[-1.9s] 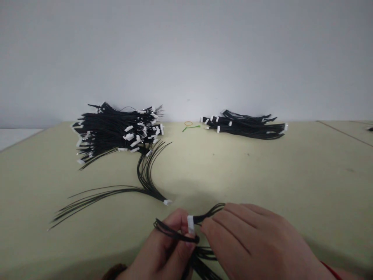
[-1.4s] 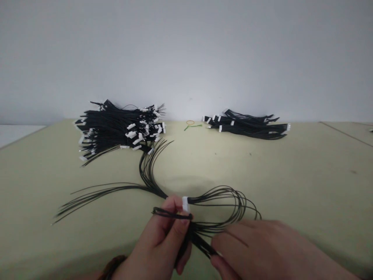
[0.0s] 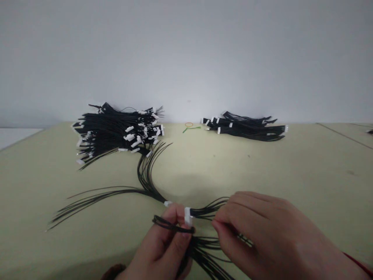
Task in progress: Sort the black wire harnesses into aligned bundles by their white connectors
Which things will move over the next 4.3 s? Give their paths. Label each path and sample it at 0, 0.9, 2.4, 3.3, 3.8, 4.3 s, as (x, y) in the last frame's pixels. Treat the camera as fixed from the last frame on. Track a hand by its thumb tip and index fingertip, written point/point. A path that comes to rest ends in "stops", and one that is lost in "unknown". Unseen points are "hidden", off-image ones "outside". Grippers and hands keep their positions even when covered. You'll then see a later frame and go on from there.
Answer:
black wire harness with white connectors: (193, 229) (195, 235) (187, 223) (190, 222) (191, 227) (194, 235)
left hand: (192, 222)/(194, 228) (198, 237)/(194, 244) (185, 213)/(187, 217) (192, 211)/(190, 221) (192, 218)/(195, 224) (199, 230)/(198, 241)
right hand: (220, 221)/(229, 240) (223, 227)/(229, 244) (203, 241)/(217, 268) (275, 154)/(273, 164) (228, 226)/(220, 241) (222, 229)/(219, 249)

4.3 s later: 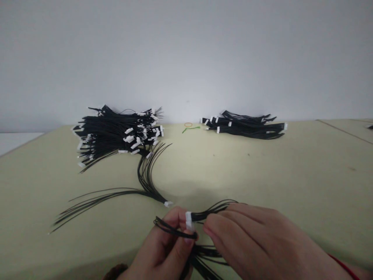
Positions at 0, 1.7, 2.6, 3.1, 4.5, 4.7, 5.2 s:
black wire harness with white connectors: (195, 236) (194, 227) (192, 224) (195, 235) (188, 220) (189, 221) (184, 219)
right hand: (222, 228)/(219, 249) (206, 241)/(213, 258) (289, 135)/(259, 138) (216, 226)/(224, 239) (208, 238)/(220, 262) (201, 249)/(203, 272) (208, 236)/(211, 249)

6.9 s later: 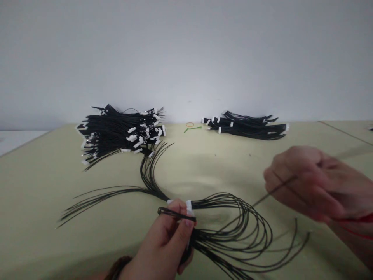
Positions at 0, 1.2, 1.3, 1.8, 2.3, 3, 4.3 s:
black wire harness with white connectors: (195, 223) (199, 239) (199, 239) (207, 248) (193, 219) (195, 223) (196, 231)
left hand: (194, 213)/(193, 227) (202, 234)/(205, 238) (203, 234)/(205, 239) (214, 241)/(212, 245) (198, 212)/(195, 220) (199, 213)/(199, 221) (197, 222)/(197, 224)
right hand: (300, 139)/(275, 180) (244, 239)/(233, 252) (243, 239)/(233, 256) (231, 239)/(217, 247) (234, 250)/(239, 273) (255, 245)/outside (234, 229)/(239, 245)

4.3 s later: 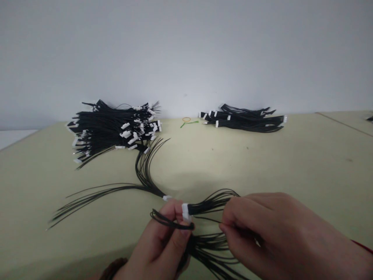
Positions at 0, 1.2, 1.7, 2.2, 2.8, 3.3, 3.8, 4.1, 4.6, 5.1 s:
black wire harness with white connectors: (192, 228) (190, 216) (188, 215) (188, 221) (186, 211) (188, 214) (193, 231) (193, 228) (195, 232) (200, 238)
left hand: (193, 219)/(194, 220) (189, 206)/(190, 210) (189, 209)/(189, 213) (186, 215)/(189, 216) (190, 201)/(187, 207) (192, 204)/(189, 211) (195, 225)/(199, 231) (194, 220)/(197, 220) (199, 224)/(199, 234) (200, 226)/(204, 237)

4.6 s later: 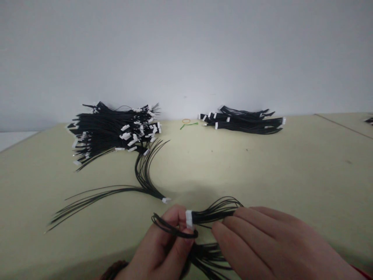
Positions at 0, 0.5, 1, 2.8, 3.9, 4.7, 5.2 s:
black wire harness with white connectors: (195, 235) (199, 241) (189, 218) (190, 220) (194, 230) (202, 246) (201, 237)
left hand: (199, 226)/(199, 237) (200, 228)/(204, 240) (189, 210)/(193, 214) (188, 212)/(190, 214) (195, 225)/(195, 231) (197, 242)/(198, 253) (197, 230)/(199, 241)
right hand: (237, 235)/(231, 256) (236, 236)/(225, 255) (246, 240)/(251, 266) (292, 148)/(259, 171) (225, 229)/(231, 249) (214, 238)/(224, 255) (213, 232)/(222, 243)

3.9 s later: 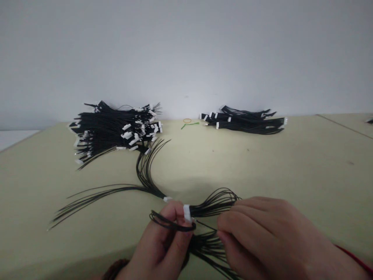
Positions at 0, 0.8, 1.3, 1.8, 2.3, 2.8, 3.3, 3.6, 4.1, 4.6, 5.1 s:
black wire harness with white connectors: (194, 228) (202, 244) (201, 235) (188, 217) (187, 222) (189, 216) (190, 216) (193, 223) (196, 235) (197, 236) (199, 237)
left hand: (194, 223)/(194, 230) (197, 240)/(198, 251) (197, 228)/(198, 239) (187, 208)/(190, 213) (181, 215)/(189, 214) (188, 207)/(190, 214) (188, 207)/(192, 211) (191, 216)/(195, 219) (200, 226)/(202, 233) (196, 229)/(195, 239) (205, 234)/(208, 238)
right hand: (224, 228)/(230, 247) (214, 237)/(223, 253) (213, 230)/(221, 241) (235, 241)/(228, 255) (204, 251)/(217, 276) (225, 236)/(203, 239) unknown

